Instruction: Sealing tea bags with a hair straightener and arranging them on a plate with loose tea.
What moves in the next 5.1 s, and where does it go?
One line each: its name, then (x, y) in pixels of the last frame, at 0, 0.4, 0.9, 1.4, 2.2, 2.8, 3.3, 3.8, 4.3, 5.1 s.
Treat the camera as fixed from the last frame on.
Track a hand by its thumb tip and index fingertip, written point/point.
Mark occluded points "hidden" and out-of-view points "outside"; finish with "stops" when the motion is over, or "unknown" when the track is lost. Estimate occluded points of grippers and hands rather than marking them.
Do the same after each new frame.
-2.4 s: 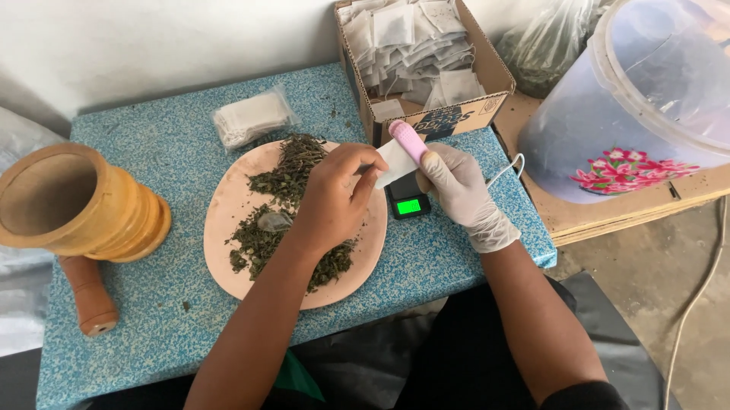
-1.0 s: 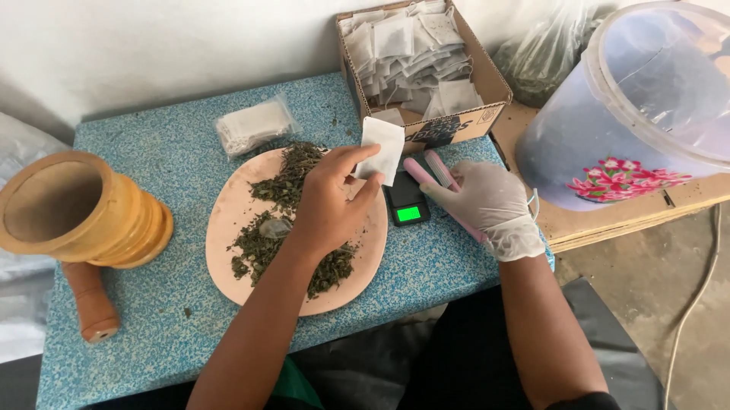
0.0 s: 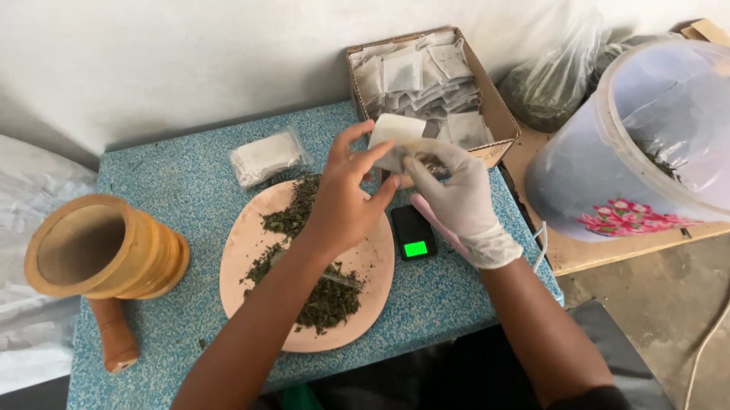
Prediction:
filled white tea bag: (396, 139) (377, 60) (376, 61) (365, 83) stops
plastic pack of empty tea bags: (269, 158) (269, 158) (269, 158) (269, 158) (269, 158) (269, 158) (269, 158) (269, 158) (244, 156) (251, 207)
left hand: (395, 179)/(392, 140) (380, 104)/(380, 65) (371, 107)/(376, 101) (349, 136)/(348, 111) (282, 211)/(279, 187) (292, 232)/(285, 199) (285, 226)/(277, 202) (273, 222)/(269, 202) (266, 218)/(260, 195) (263, 215)/(233, 176)
right hand: (401, 158)/(403, 148) (392, 72)/(378, 61) (385, 77)/(381, 90) (355, 121)/(345, 103) (299, 201)/(301, 175) (297, 231)/(294, 187) (295, 221)/(292, 185) (279, 165)/(285, 146) (273, 151)/(269, 140) (290, 209)/(271, 197)

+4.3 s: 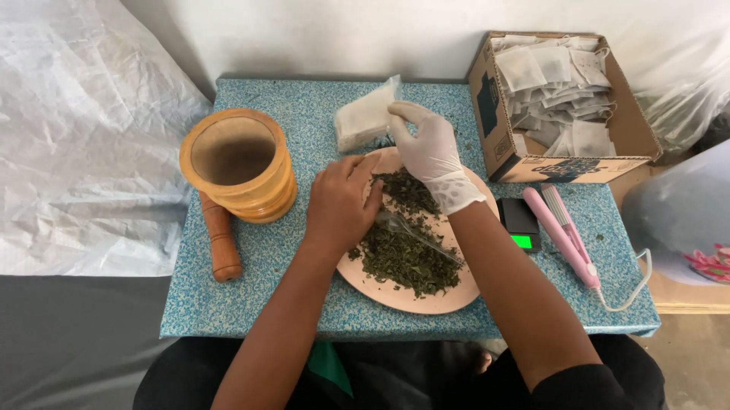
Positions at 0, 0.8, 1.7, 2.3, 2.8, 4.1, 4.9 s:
plastic pack of empty tea bags: (367, 116) (381, 167) (389, 172) (386, 167) (385, 139) (371, 124) (371, 124)
white drawstring tea bag: hidden hidden hidden (417, 161) (439, 134) (420, 116) (386, 183)
left hand: (380, 182)/(378, 158) (374, 178)/(368, 132) (379, 187)/(379, 143) (379, 186)/(375, 138) (383, 166)/(370, 114) (429, 151)/(415, 135) (376, 180)/(379, 176)
right hand: (394, 118)/(389, 107) (420, 178)/(405, 161) (410, 170)/(413, 168) (430, 155)/(427, 156) (473, 136)/(466, 140) (446, 136)/(443, 107) (439, 254)/(437, 240)

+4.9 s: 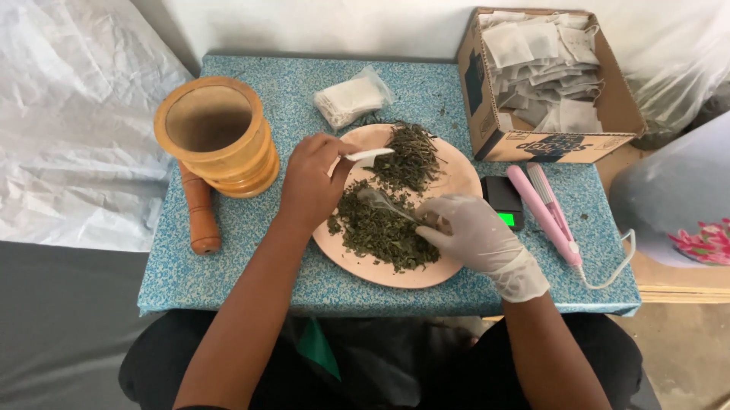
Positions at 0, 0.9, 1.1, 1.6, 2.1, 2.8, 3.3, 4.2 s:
white drawstring tea bag: (365, 156) (363, 164) (364, 163) (364, 161) (375, 165) (381, 189) (379, 184) (361, 172)
clear plastic spoon: (399, 211) (425, 170) (425, 169) (424, 171) (411, 181) (415, 189) (423, 179) (438, 176)
left hand: (355, 152)/(358, 149) (353, 157)/(359, 161) (355, 157)/(360, 160) (355, 157)/(361, 158) (374, 167)/(375, 160) (387, 210)/(399, 161) (387, 207)/(393, 160) (373, 189)/(365, 146)
right hand: (419, 230)/(418, 217) (472, 174)/(472, 168) (473, 180)/(475, 171) (460, 183)/(464, 175) (438, 190)/(436, 185) (424, 196)/(418, 191) (443, 178)/(450, 168) (483, 165)/(475, 162)

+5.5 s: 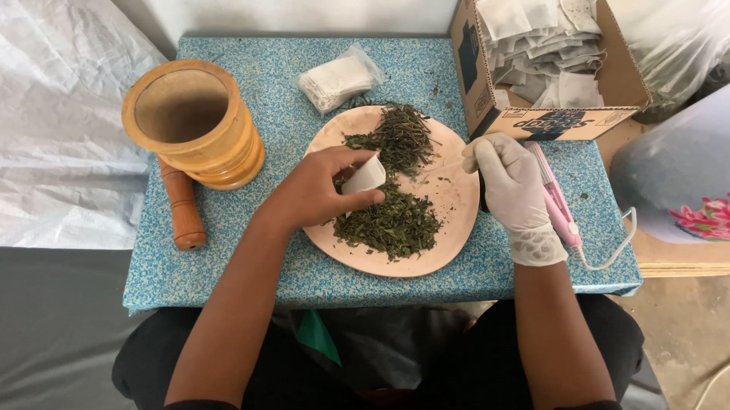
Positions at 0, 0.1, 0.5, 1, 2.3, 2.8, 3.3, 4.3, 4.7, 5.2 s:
white drawstring tea bag: (364, 175) (366, 179) (371, 179) (356, 163) (360, 171) (365, 175) (374, 181) (367, 161) (352, 143) (343, 137)
clear plastic spoon: (431, 167) (429, 170) (425, 172) (433, 164) (436, 159) (426, 165) (407, 178) (435, 153) (417, 192) (406, 176)
left hand: (381, 195)/(375, 153) (383, 199)/(376, 159) (390, 204)/(384, 162) (377, 184)/(365, 137) (377, 194)/(372, 145) (380, 196)/(378, 150) (382, 201)/(388, 159) (367, 180)/(368, 138) (366, 171)/(346, 109) (363, 162)/(341, 103)
right hand: (479, 142)/(463, 155) (474, 144)/(459, 157) (461, 146)/(451, 157) (479, 141)/(466, 150) (499, 136)/(483, 145) (472, 145)/(457, 154) (420, 172)/(414, 174) (487, 152)/(476, 152) (449, 166)/(440, 151) (439, 168)/(428, 166)

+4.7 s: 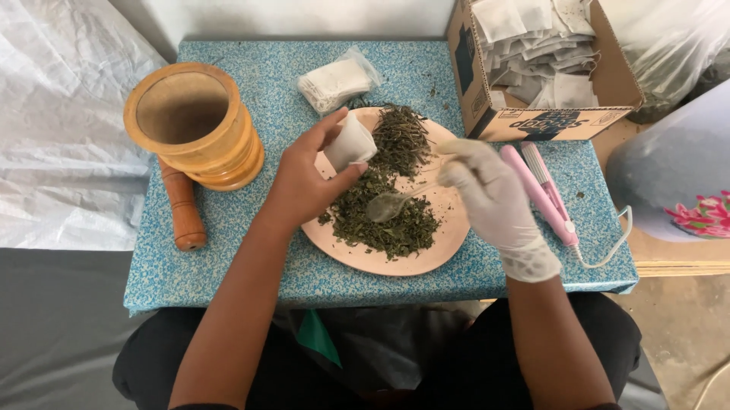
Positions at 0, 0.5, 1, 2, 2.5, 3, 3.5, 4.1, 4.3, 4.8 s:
white drawstring tea bag: (350, 143) (342, 137) (362, 168) (366, 168) (360, 165) (359, 166) (361, 171) (370, 173) stops
clear plastic spoon: (415, 191) (405, 176) (435, 169) (429, 168) (434, 163) (437, 163) (431, 155) (414, 172) (409, 174) (415, 173)
left hand: (364, 171)/(344, 110) (361, 162)/(340, 104) (372, 194)/(366, 135) (375, 198)/(374, 133) (371, 191)/(368, 131) (373, 191)/(369, 132) (379, 189)/(378, 132) (386, 194)/(390, 143) stops
right hand: (446, 165)/(437, 150) (437, 167)/(426, 166) (485, 137)/(473, 138) (474, 137)/(462, 141) (479, 133)/(466, 141) (482, 133)/(469, 137) (497, 128)/(481, 133) (445, 158)/(439, 155) (418, 173)/(425, 165) (430, 170)/(432, 165)

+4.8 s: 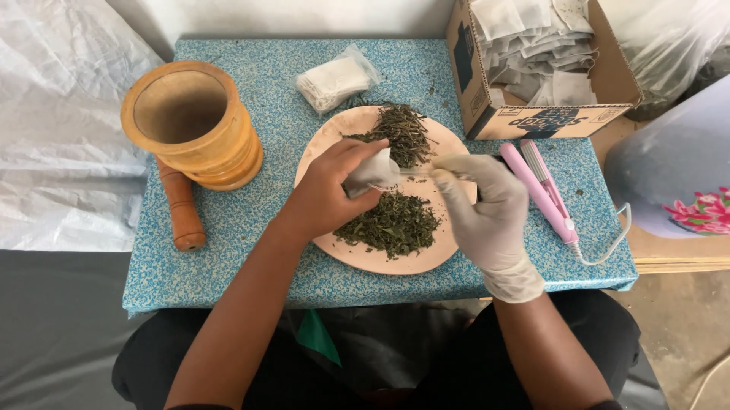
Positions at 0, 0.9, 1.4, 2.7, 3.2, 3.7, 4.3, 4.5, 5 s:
white drawstring tea bag: (373, 172) (369, 168) (356, 159) (355, 166) (368, 179) (354, 164) (353, 168) stops
clear plastic spoon: (414, 172) (424, 166) (455, 161) (437, 173) (418, 176) (433, 167) (440, 155) (439, 149) (422, 158)
left hand: (383, 191)/(388, 144) (377, 180)/(379, 137) (364, 170)/(359, 127) (369, 177)/(364, 134) (375, 188)/(383, 148) (370, 180)/(366, 130) (372, 183)/(368, 131) stops
right hand: (429, 169)/(431, 164) (450, 166)/(455, 156) (514, 130)/(504, 142) (467, 144)/(470, 158) (442, 149)/(443, 156) (466, 137)/(460, 147) (488, 127)/(481, 135) (502, 127)/(489, 138) (476, 145)/(469, 146)

